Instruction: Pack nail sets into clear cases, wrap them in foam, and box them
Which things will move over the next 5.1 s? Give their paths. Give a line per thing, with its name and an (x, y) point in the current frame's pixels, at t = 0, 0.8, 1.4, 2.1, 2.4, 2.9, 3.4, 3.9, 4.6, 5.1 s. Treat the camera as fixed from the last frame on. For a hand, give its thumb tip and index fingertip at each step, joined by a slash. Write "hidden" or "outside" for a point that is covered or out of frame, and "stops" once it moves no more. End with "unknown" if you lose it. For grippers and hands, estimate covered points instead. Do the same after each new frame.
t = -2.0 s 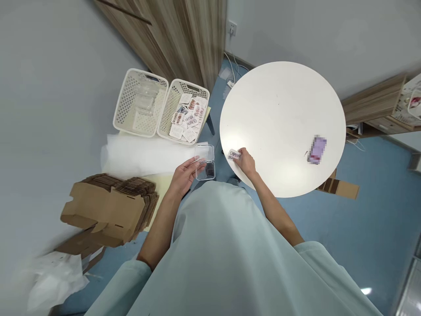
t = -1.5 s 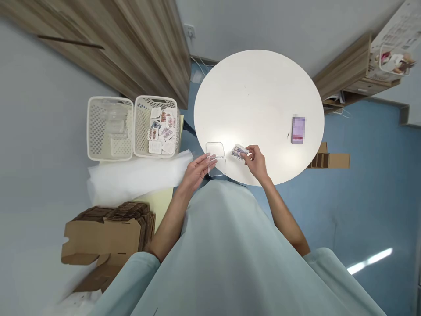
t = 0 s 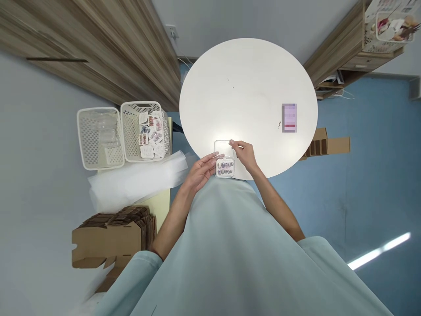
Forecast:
clear plastic hinged case: (224, 160) (217, 162) (218, 159) (211, 155) (207, 153) (208, 149) stops
press-on nail set card: (225, 168) (217, 163) (218, 160) (211, 155) (207, 153) (209, 150) stops
white foam sheet: hidden hidden hidden hidden hidden hidden hidden (161, 173) (159, 175) (159, 156)
left hand: (217, 160)/(220, 153) (206, 153)/(210, 151) (209, 156)/(210, 150) (205, 159)/(204, 157) (202, 155)/(200, 154) (202, 154)/(202, 152) (191, 163)/(191, 161) (150, 182)/(140, 182) (139, 187)/(143, 186) (162, 175)/(169, 169)
right hand: (231, 139)/(230, 148) (227, 161)/(226, 157) (224, 166)/(228, 168) (213, 160)/(217, 165) (207, 156)/(213, 162) (211, 154)/(213, 161) (205, 154)/(210, 158) (167, 169)/(175, 170) (156, 180)/(164, 178) (156, 170)/(168, 171)

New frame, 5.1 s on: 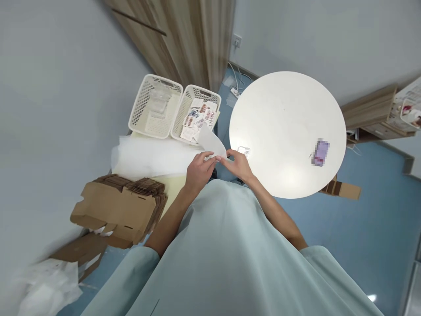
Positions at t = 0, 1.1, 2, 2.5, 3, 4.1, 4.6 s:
clear plastic hinged case: (244, 152) (244, 152) (244, 152) (244, 152) (244, 152) (248, 154) (265, 160)
press-on nail set card: (244, 152) (244, 152) (244, 152) (244, 152) (244, 152) (248, 154) (264, 161)
white foam sheet: (211, 143) (275, 161) (262, 160) (267, 156) (267, 158) (267, 158) (271, 160)
left hand: (215, 161)/(219, 158) (276, 157)/(272, 153) (258, 160)/(258, 158) (264, 158)/(264, 159) (269, 157)/(265, 160) (247, 161)/(251, 149) (262, 168)/(267, 157)
right hand: (217, 156)/(221, 159) (288, 159)/(286, 162) (268, 163)/(269, 162) (277, 160)/(271, 160) (278, 162)/(273, 163) (285, 159)/(286, 158) (285, 167)/(289, 165)

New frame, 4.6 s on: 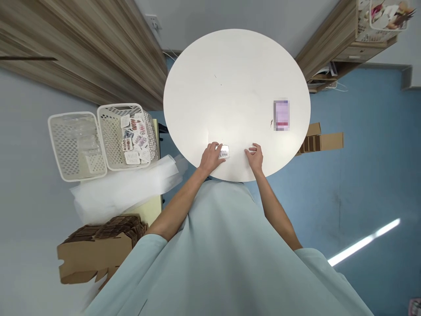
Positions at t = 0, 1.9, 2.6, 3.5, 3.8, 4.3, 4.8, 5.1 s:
white foam sheet: (230, 147) (223, 140) (217, 140) (217, 142) (216, 139) (217, 138) (215, 133) (216, 131)
left hand: (224, 160)/(225, 147) (218, 153)/(218, 155) (212, 156)/(213, 156) (221, 163)/(223, 154) (217, 161)/(222, 154) (218, 159)/(220, 151) (214, 147)/(214, 145) (213, 142)/(212, 146)
right hand: (246, 149)/(252, 144) (230, 124)/(239, 123) unknown

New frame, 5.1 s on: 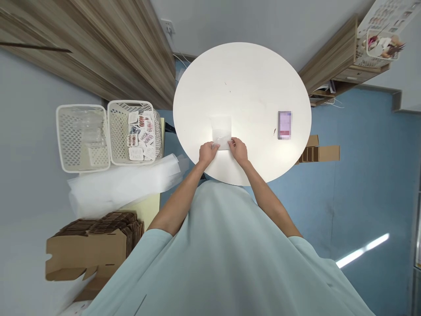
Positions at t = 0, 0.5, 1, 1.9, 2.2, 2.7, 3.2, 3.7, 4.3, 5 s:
white foam sheet: (222, 134) (221, 135) (222, 138) (222, 150) (219, 150) (206, 155) stops
left hand: (218, 145)/(217, 149) (214, 140)/(213, 138) (218, 153)/(223, 140) (218, 152)/(214, 157) (214, 152)/(208, 152) (201, 160)/(198, 156) (198, 172)/(195, 168) (165, 205)/(163, 201) (123, 258)/(122, 252) (119, 254)/(125, 246)
right hand: (229, 141)/(229, 140) (230, 140)/(226, 137) (228, 152)/(224, 143) (230, 151)/(229, 144) (227, 154)/(223, 148) (210, 167)/(208, 157) (216, 170)/(212, 159) (203, 188)/(197, 177) (140, 246)/(135, 238) (131, 254)/(127, 252)

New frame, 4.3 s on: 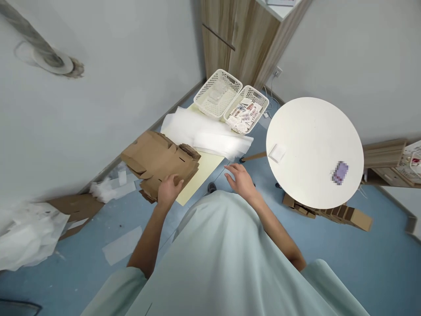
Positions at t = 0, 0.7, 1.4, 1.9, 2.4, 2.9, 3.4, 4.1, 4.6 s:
brown cardboard mailer box: (157, 162) (156, 161) (153, 147) (278, 121) (314, 161) (303, 165) stops
left hand: (182, 180)/(179, 176) (179, 175)/(182, 174) (154, 163)/(159, 154) (276, 153)/(294, 147) (305, 174)/(315, 176) (294, 182)/(299, 178) (287, 173)/(288, 174) (290, 169)/(295, 159) (294, 165)/(295, 164)
right hand: (226, 174)/(222, 166) (195, 180)/(190, 177) (194, 183)/(190, 178) (320, 156)/(309, 157) (330, 183)/(326, 185) (320, 187)/(317, 186) (312, 168)/(322, 161) (300, 184)/(316, 168) (301, 182)/(315, 168)

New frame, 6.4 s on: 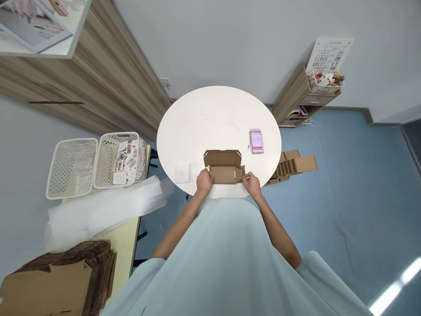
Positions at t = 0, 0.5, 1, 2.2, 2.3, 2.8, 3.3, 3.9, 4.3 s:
white foam sheet: (182, 173) (182, 173) (182, 173) (183, 172) (183, 172) (187, 175) (218, 177) (224, 173) (224, 173)
left hand: (209, 176)/(210, 175) (210, 176)/(211, 176) (210, 177)/(216, 163) (186, 176)/(176, 175) (187, 176)/(177, 175) (185, 178)/(179, 175) (213, 179)/(211, 173) (219, 174)/(220, 175) (218, 179)/(223, 176)
right hand: (244, 177)/(244, 178) (235, 173)/(236, 177) (233, 174)/(236, 177) (240, 174)/(243, 177) (240, 173)/(243, 177) (241, 171)/(245, 175) (227, 179)/(235, 178) (231, 176)/(227, 174) (231, 179)/(228, 179)

